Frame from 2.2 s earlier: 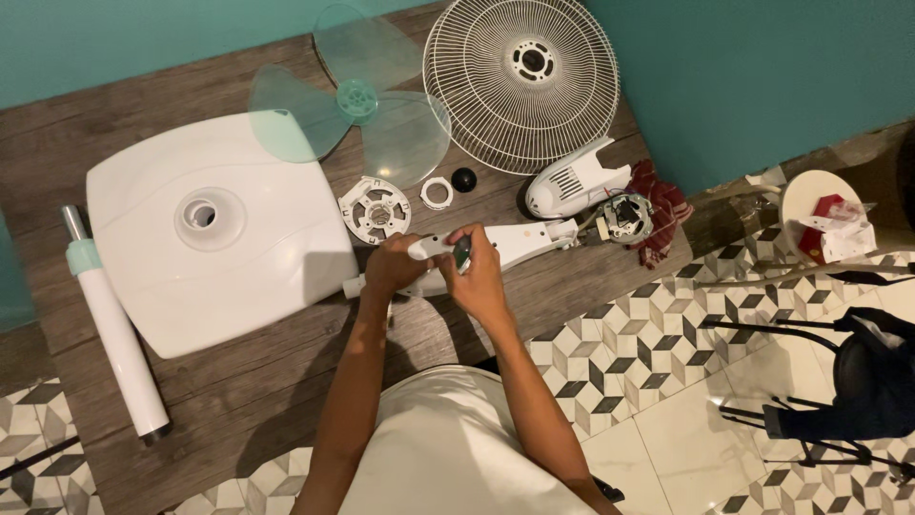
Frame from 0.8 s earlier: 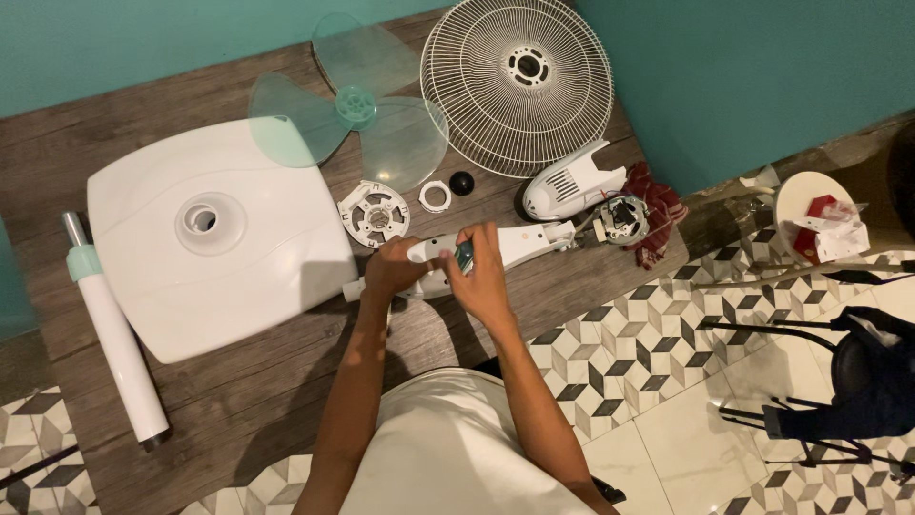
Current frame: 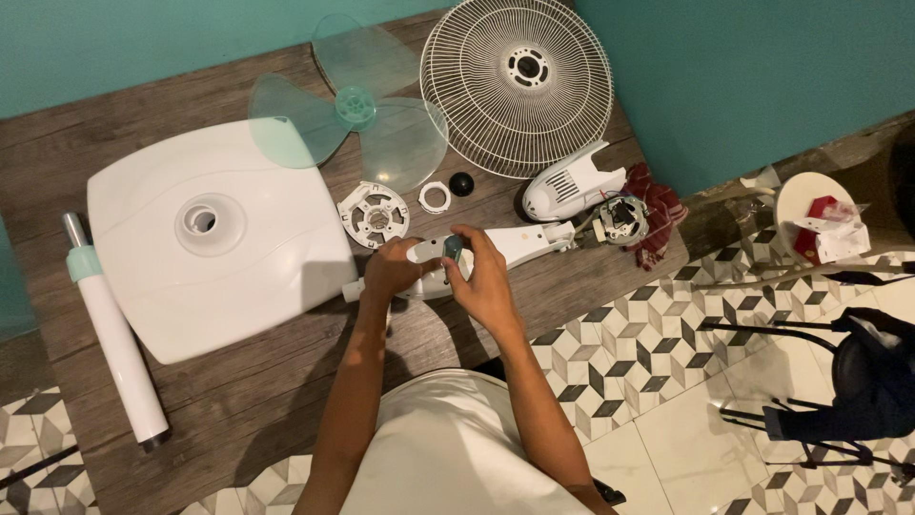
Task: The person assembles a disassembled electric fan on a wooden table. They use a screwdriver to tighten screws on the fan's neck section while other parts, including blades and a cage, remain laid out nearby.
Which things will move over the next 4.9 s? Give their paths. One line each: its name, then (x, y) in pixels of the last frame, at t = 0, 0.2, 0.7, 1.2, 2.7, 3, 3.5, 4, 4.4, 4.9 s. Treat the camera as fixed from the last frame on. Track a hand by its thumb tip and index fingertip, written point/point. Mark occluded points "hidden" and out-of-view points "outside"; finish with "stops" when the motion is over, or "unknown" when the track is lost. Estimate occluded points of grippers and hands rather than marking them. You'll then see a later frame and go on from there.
right hand: (445, 259)/(453, 227) (445, 256)/(454, 239) (446, 247)/(457, 264) (455, 270)/(469, 270) (438, 240)/(452, 233) (442, 247)/(465, 231) (445, 266)/(440, 254) (436, 244)/(457, 238) (432, 253)/(461, 237) (444, 270)/(448, 250)

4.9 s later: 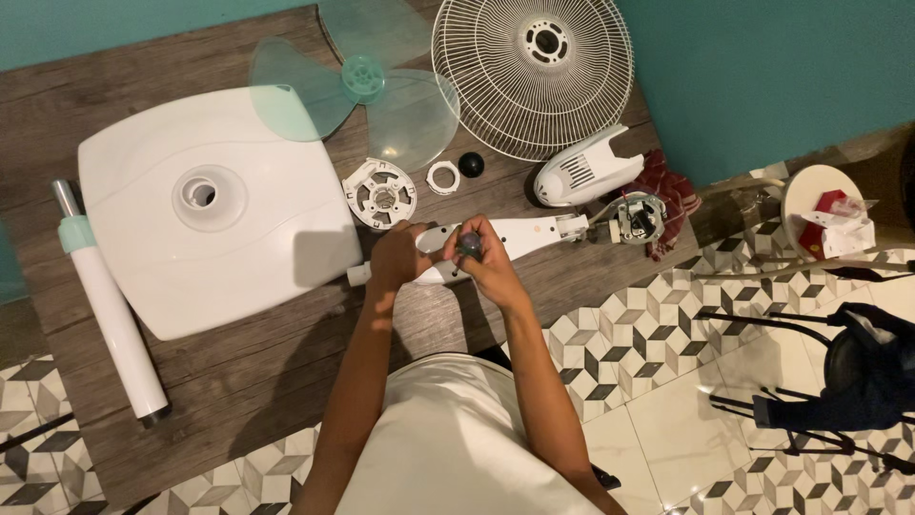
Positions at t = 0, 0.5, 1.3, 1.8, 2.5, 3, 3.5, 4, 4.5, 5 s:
green-handled screwdriver: (467, 248) (469, 251) (469, 249) (466, 246) (462, 250) (463, 259) (462, 259) (459, 267) (463, 265) hidden
right hand: (455, 258)/(460, 237) (444, 237)/(461, 253) (447, 243)/(464, 228) (451, 248)/(472, 233) (450, 259)/(454, 244) (437, 253)/(462, 247) (440, 261)/(466, 248) (460, 284)/(450, 264) (441, 261)/(454, 250) (450, 288)/(445, 251)

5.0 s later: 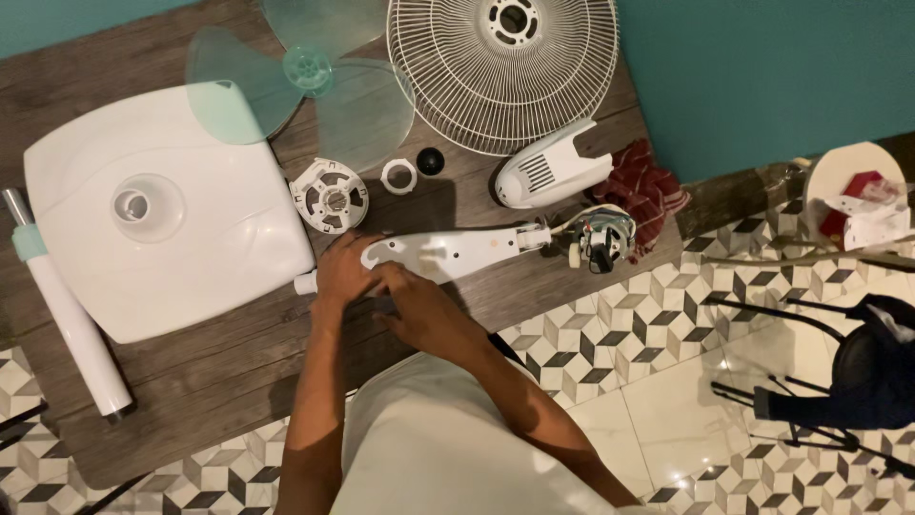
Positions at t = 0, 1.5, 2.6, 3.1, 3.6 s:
green-handled screwdriver: hidden (486, 240) (475, 246) (469, 250) (471, 240)
left hand: (392, 266)/(382, 235) (403, 265)/(379, 237) (400, 271)/(376, 242) (405, 272)/(388, 244) (429, 288)/(422, 227)
right hand: (380, 319)/(375, 280) (477, 242)/(491, 227) (457, 252)/(469, 237) (448, 256)/(463, 243) (452, 245)/(468, 232)

